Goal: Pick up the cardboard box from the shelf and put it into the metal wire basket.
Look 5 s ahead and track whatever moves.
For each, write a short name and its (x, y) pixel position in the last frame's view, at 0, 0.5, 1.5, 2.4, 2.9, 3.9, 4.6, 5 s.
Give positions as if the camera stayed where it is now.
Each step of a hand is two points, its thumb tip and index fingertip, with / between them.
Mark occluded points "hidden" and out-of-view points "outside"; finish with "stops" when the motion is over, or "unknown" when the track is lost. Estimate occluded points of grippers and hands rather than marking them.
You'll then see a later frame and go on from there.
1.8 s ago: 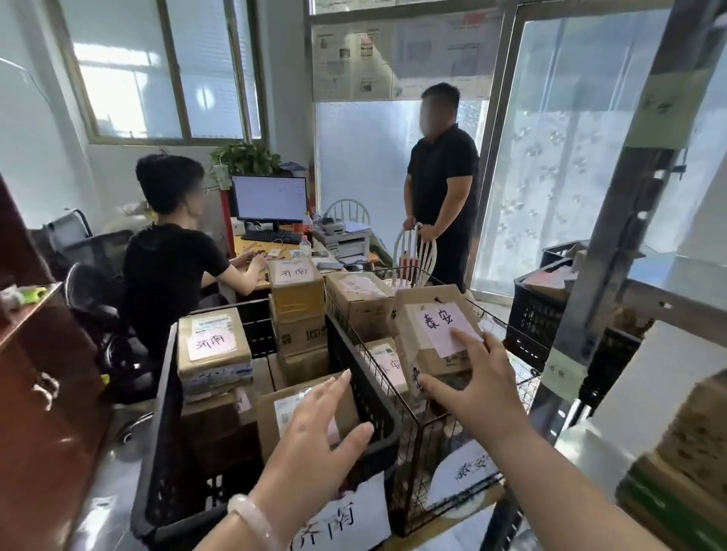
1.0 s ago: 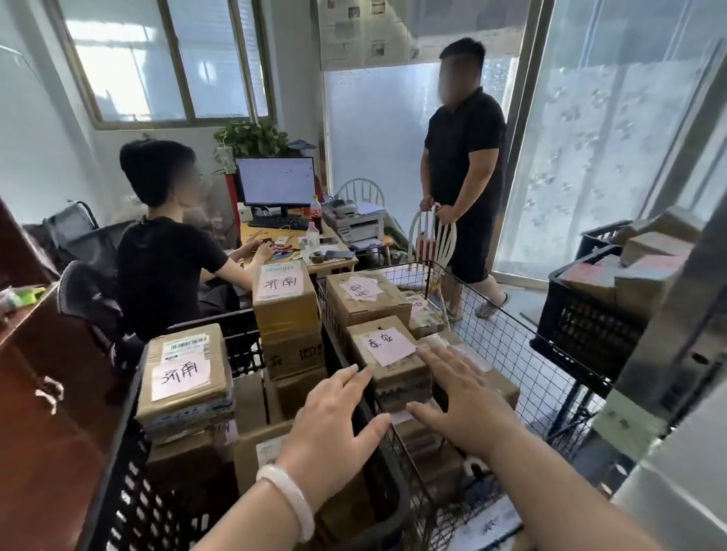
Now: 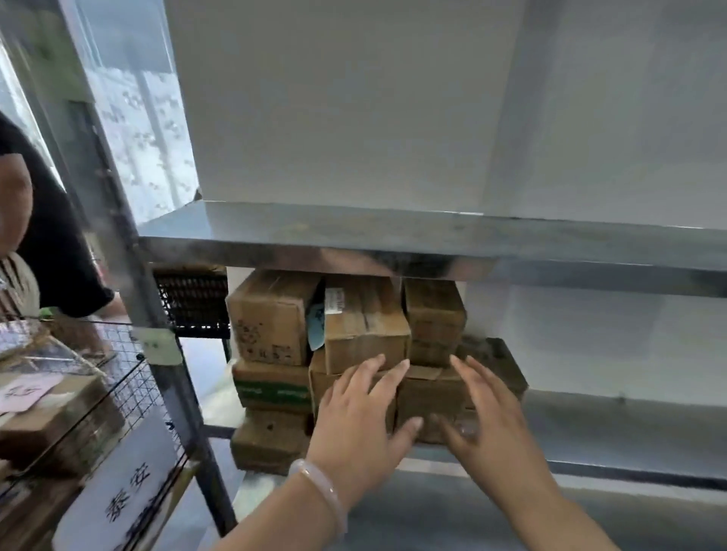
small cardboard box with pink note and red print: (494, 364) (490, 366) (588, 380) (124, 528) outside outside outside outside
left hand: (419, 413)/(404, 350) (505, 399)/(489, 354) (597, 412)/(525, 343) outside outside outside outside outside
right hand: (429, 417)/(450, 356) (495, 367)/(518, 370) (610, 419)/(608, 367) outside/(170, 482) outside outside outside outside

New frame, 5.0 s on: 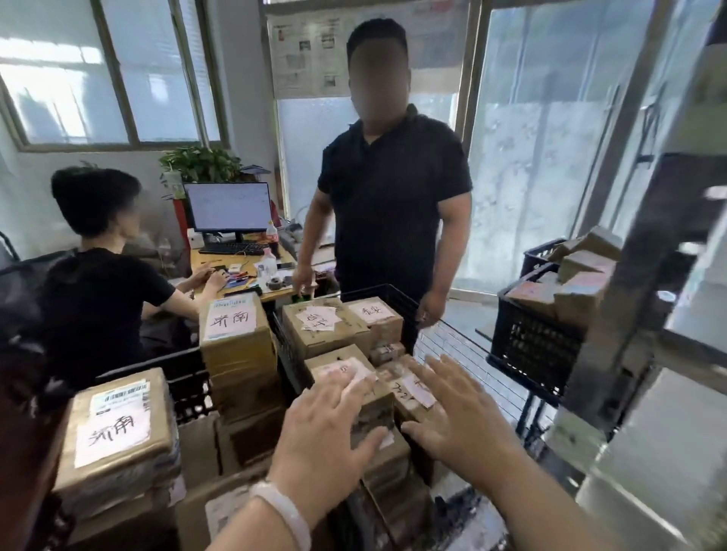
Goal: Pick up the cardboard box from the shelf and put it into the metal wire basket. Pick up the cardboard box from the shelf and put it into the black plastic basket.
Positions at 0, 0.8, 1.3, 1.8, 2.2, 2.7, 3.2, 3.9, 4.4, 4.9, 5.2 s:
narrow cardboard box with light blue Jinan note: hidden hidden hidden hidden hidden hidden hidden outside (243, 510) (195, 411) (198, 403)

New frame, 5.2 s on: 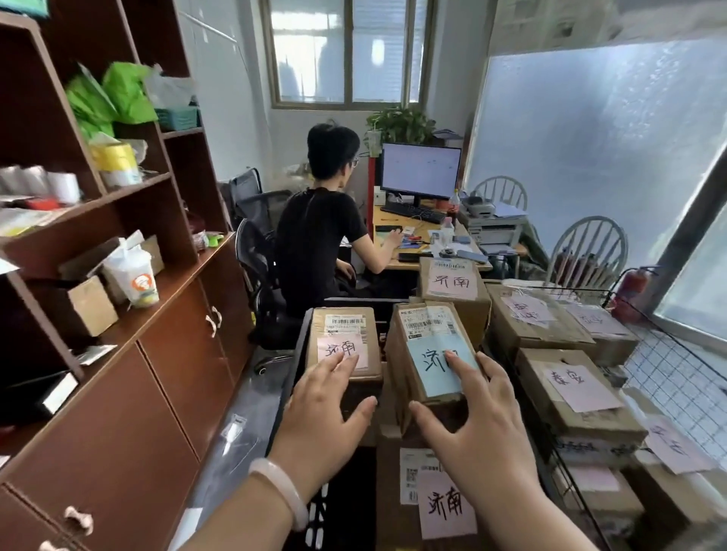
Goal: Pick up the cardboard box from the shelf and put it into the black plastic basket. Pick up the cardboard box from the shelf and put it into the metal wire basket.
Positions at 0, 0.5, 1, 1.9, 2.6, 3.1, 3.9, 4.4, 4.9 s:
narrow cardboard box with light blue Jinan note: (432, 361) (387, 351) (380, 352) (393, 384) (375, 446) (312, 482) outside hidden hidden
left hand: (370, 389)/(352, 343) (354, 388)/(348, 343) (345, 380)/(344, 339) (354, 379)/(352, 336) (343, 375)/(339, 333) (333, 383)/(329, 339) (335, 415)/(340, 365) (496, 536)/(512, 449) unknown
right hand: (414, 406)/(450, 348) (380, 400)/(419, 350) (377, 402)/(409, 356) (401, 397)/(423, 356) (414, 464)/(425, 397) (292, 534)/(330, 470) outside outside/(588, 512) unknown

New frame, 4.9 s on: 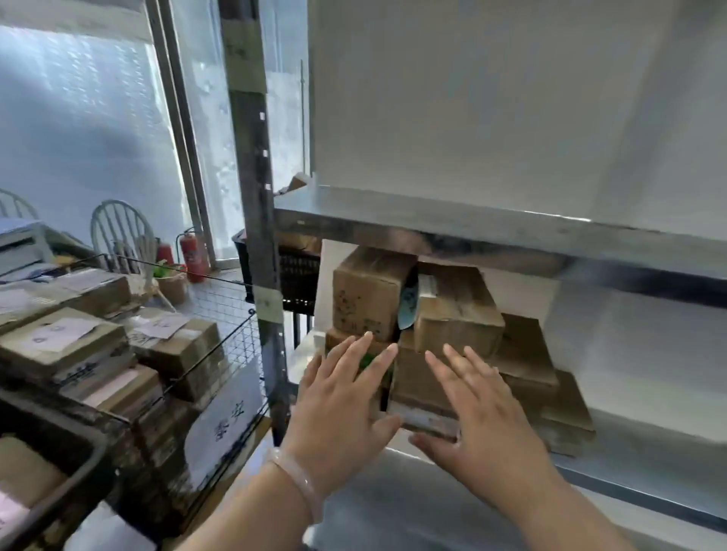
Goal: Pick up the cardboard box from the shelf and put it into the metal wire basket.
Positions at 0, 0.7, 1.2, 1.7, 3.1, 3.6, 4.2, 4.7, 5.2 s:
plain cardboard box with blue Tai'an note: (562, 415) (566, 402) (611, 416) outside (375, 379) (192, 354) (157, 288) (114, 303) (124, 304)
left hand: (406, 410)/(393, 336) (564, 435)/(546, 379) (622, 456)/(626, 407) outside/(655, 354) (383, 412)/(263, 358) (106, 423)/(36, 379) (67, 355)/(26, 313) (48, 340)/(16, 307) (113, 334)/(93, 290)
right hand: (406, 426)/(433, 343) (561, 408)/(583, 401) (619, 438)/(627, 438) outside (407, 503)/(418, 363) (182, 423)/(219, 337) (140, 315)/(165, 274) (106, 316)/(115, 292) (131, 335)/(135, 285)

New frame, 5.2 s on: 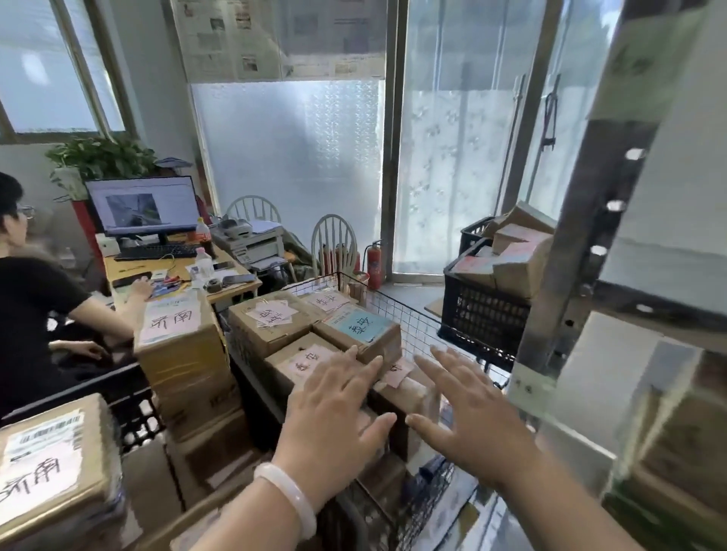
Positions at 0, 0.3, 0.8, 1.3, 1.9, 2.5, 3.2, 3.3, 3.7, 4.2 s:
taped cardboard box with loose blue note: outside outside outside outside outside outside outside outside (493, 431) (415, 296)
left hand: (393, 410)/(375, 347) (603, 534)/(589, 432) outside outside unknown
right hand: (409, 416)/(414, 350) outside/(636, 489) outside unknown

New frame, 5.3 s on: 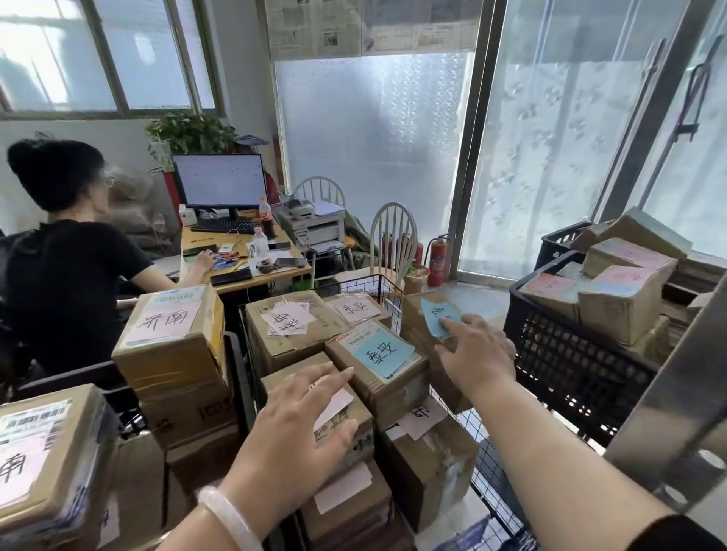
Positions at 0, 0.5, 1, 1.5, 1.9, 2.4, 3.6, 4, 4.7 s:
taped cardboard box with loose blue note: (437, 344) (429, 375) (449, 390) (449, 390) (449, 390) (449, 390) (449, 390) (449, 390) hidden
left hand: (355, 418)/(356, 367) (364, 420)/(366, 367) (399, 435)/(393, 371) outside unknown
right hand: (438, 345)/(443, 315) (432, 396)/(427, 380) (439, 403)/(449, 357) outside unknown

